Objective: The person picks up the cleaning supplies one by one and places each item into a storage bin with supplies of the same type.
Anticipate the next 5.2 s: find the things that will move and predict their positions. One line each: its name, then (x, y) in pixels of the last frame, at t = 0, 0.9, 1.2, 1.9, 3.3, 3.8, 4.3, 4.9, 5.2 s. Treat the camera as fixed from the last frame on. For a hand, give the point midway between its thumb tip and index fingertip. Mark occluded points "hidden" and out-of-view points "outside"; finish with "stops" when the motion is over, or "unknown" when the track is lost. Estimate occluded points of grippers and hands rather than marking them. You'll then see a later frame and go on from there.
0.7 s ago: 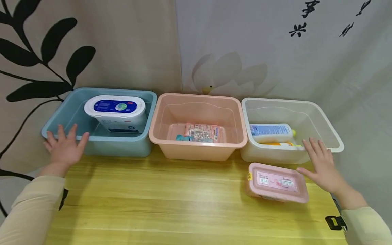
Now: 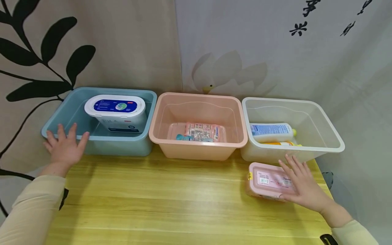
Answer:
pink lidded plastic box: (277, 182) (277, 182) (276, 181) (273, 183) (253, 180) (232, 169) (215, 150) (198, 140) (193, 135)
right hand: (274, 178) (263, 185) (263, 185) (260, 186) (240, 185) (221, 173) (205, 154) (189, 142) (183, 137)

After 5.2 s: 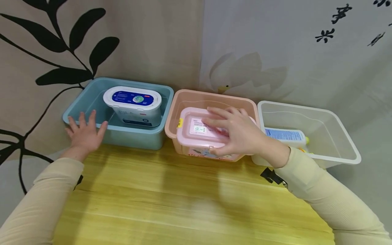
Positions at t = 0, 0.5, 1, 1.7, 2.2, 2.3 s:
pink lidded plastic box: (214, 133) (205, 122) (196, 118) (179, 107) (160, 104) (157, 104)
right hand: (202, 135) (193, 124) (182, 119) (164, 108) (145, 104) (142, 103)

